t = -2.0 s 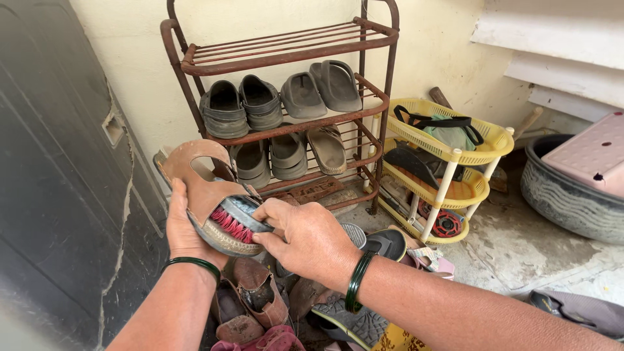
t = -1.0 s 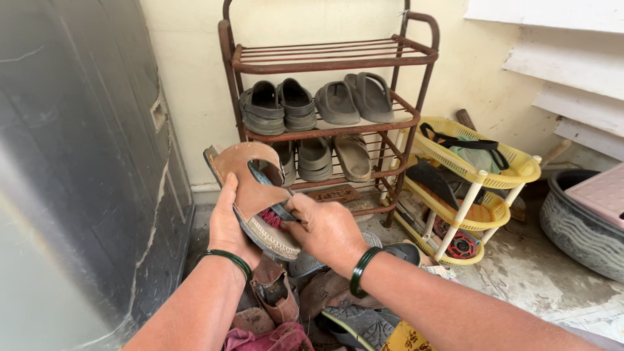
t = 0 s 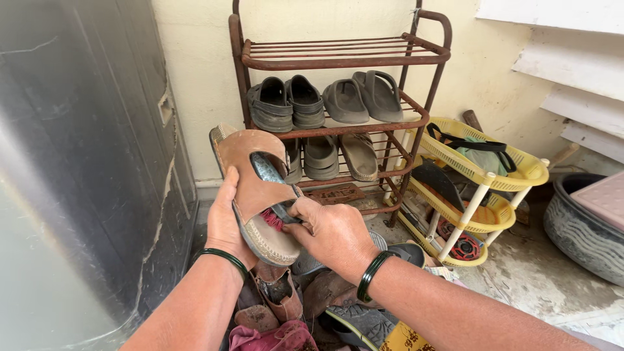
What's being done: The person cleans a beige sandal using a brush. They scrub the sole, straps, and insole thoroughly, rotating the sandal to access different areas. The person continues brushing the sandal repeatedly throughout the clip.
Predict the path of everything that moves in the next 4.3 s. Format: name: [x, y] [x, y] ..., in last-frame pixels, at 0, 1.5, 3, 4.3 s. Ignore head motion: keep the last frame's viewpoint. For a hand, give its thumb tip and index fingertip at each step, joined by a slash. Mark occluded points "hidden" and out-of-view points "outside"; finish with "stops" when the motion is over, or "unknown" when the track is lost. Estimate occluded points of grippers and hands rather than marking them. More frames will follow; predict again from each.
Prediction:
beige sandal with tan straps: [254, 193] [288, 196] [288, 186] [272, 185]
scrub brush with red and black bristles: [274, 193] [303, 197] [301, 187] [285, 180]
left hand: [228, 167]/[262, 170] [263, 167]/[288, 172] [258, 161]/[295, 169] [232, 164]/[277, 168]
right hand: [288, 229]/[295, 216] [416, 271]/[370, 235] [337, 219]/[324, 208] [314, 210]/[307, 196]

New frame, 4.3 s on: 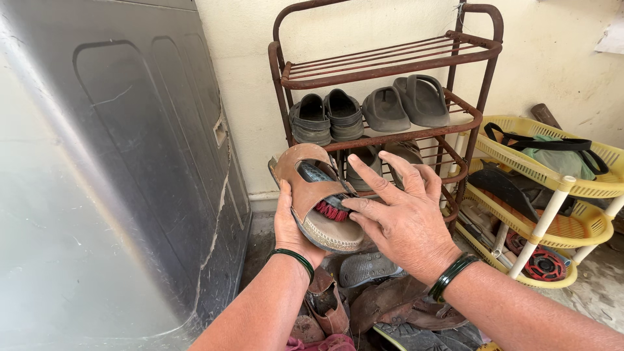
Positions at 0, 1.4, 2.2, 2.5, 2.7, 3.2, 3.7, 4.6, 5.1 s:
beige sandal with tan straps: [316, 198] [317, 199] [304, 189] [305, 189] [305, 187] [299, 187] [293, 183] [280, 186] [272, 180]
scrub brush with red and black bristles: [326, 194] [331, 199] [328, 201] [329, 202] [327, 202] [325, 210] [323, 207] [329, 220] [404, 208]
left hand: [278, 180]/[320, 181] [294, 174]/[335, 181] [275, 167]/[315, 168] [277, 167]/[315, 166] [277, 166]/[311, 167] [274, 166]/[306, 168] [265, 162]/[296, 158] [253, 167]/[289, 174] [241, 158]/[270, 161]
right hand: [355, 222]/[347, 209] [338, 233]/[341, 228] [352, 237]/[350, 227] [349, 239]/[350, 229] [342, 241]/[349, 233] [354, 249]/[358, 237] [346, 237]/[347, 226] [362, 241]/[359, 229] [424, 183]/[419, 192]

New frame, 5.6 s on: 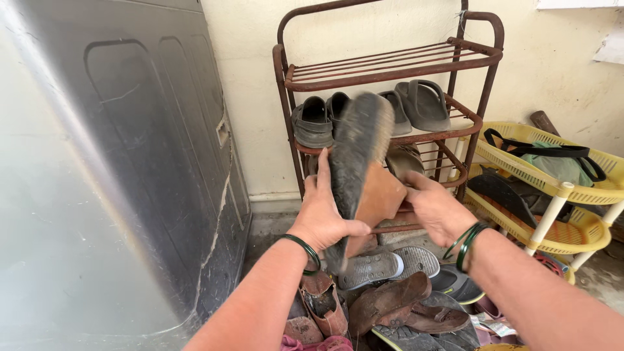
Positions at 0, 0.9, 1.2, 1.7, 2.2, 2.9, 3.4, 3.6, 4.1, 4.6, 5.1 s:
beige sandal with tan straps: [361, 178] [265, 162] [280, 167] [259, 171] [316, 187] [311, 190] [321, 198] [324, 202] [325, 202] [321, 200] [297, 183]
scrub brush with red and black bristles: [416, 185] [462, 125] [398, 171] [417, 246] [386, 273] [393, 295] [387, 295] [378, 294] [388, 292] [387, 295] [391, 205]
left hand: [365, 230]/[320, 143] [254, 148]/[270, 142] [273, 151]/[284, 151] [233, 142]/[260, 136] [281, 148]/[315, 153] [275, 156]/[312, 163] [287, 164]/[317, 175] [288, 164]/[322, 172] [291, 164]/[324, 174] [286, 165]/[320, 175] [248, 161]/[294, 159]
right hand: [398, 185]/[393, 183] [469, 138]/[444, 128] [416, 164]/[403, 158] [412, 240]/[368, 176] [369, 256]/[343, 195] [379, 273]/[348, 210] [373, 273]/[347, 212] [366, 275]/[344, 210] [376, 276]/[345, 217] [377, 278]/[344, 215] [398, 199]/[396, 153]

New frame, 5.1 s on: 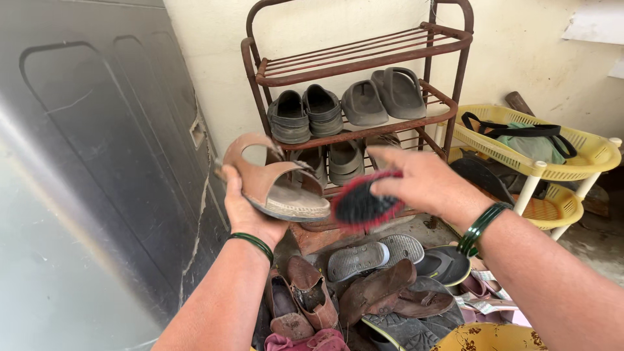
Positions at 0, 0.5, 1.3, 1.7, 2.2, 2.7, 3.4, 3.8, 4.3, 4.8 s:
beige sandal with tan straps: [274, 183] [267, 121] [258, 160] [267, 165] [264, 177] [255, 177] [249, 183] [238, 179] [234, 181] [263, 187]
scrub brush with red and black bristles: [369, 201] [406, 164] [388, 166] [368, 202] [362, 211] [364, 172] [298, 210] [292, 218] [295, 206] [293, 191]
left hand: [221, 164]/[271, 159] [307, 168]/[216, 127] [237, 143]/[262, 139] [238, 141]/[268, 139] [224, 148]/[259, 142] [206, 159]/[249, 152] [204, 162]/[251, 152] [190, 154]/[240, 147] [201, 155]/[232, 151] [226, 162]/[268, 153]
right hand: [374, 194]/[371, 148] [417, 164]/[424, 137] [415, 149]/[405, 132] [386, 200]/[384, 192] [371, 194]/[373, 193] [378, 165]/[367, 168] [305, 224]/[296, 196] [305, 237]/[298, 209] [313, 221]/[307, 200] [308, 222]/[312, 206]

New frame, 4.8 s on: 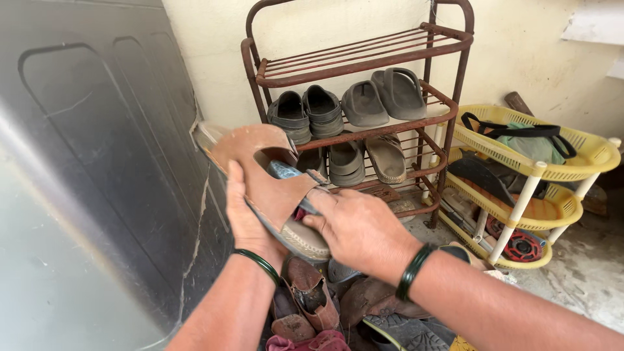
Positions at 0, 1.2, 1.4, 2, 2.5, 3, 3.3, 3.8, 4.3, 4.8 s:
beige sandal with tan straps: [265, 186] [248, 188] [268, 193] [278, 195] [251, 190] [252, 193] [271, 199] [263, 191] [248, 186] [262, 186]
scrub brush with red and black bristles: [295, 190] [289, 227] [298, 196] [303, 199] [282, 222] [283, 224] [297, 213] [292, 213] [283, 220] [283, 195]
left hand: [227, 161]/[270, 152] [209, 160]/[263, 153] [233, 166]/[276, 163] [247, 168]/[282, 166] [211, 160]/[262, 155] [217, 164]/[259, 161] [235, 164]/[280, 165] [235, 163]/[278, 164] [207, 156]/[245, 150] [214, 152]/[251, 145]
right hand: [311, 221]/[315, 205] [308, 257]/[314, 232] [305, 231]/[319, 222] [309, 235]/[322, 231] [300, 258]/[300, 224] [298, 257]/[303, 230] [305, 249]/[312, 227] [303, 244]/[307, 231] [303, 248]/[295, 218] [303, 227]/[289, 200]

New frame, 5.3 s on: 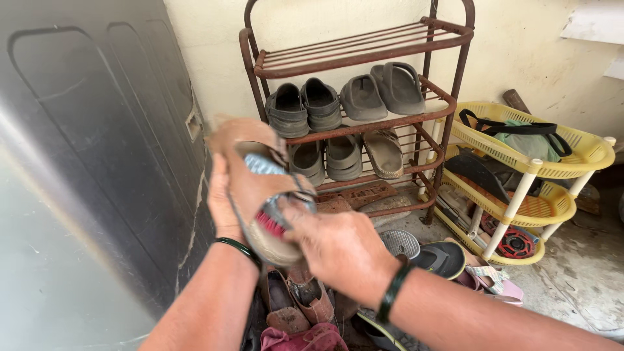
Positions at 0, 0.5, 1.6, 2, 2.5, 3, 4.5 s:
beige sandal with tan straps: [261, 189] [269, 187] [219, 177] [234, 171] [250, 161] [294, 177] [313, 179]
scrub brush with red and black bristles: [279, 199] [287, 188] [360, 180] [344, 172] [404, 127] [474, 77] [366, 175]
left hand: [222, 154]/[259, 151] [236, 155]/[273, 154] [170, 154]/[202, 144] [191, 151]/[224, 138] [259, 154]/[224, 142] [319, 204]/[267, 152] [262, 148]/[307, 135]
right hand: [299, 230]/[286, 208] [293, 225]/[295, 216] [385, 164]/[380, 166] [388, 171]/[382, 170] [431, 121]/[410, 125] [497, 72]/[470, 76] [355, 168]/[363, 148]

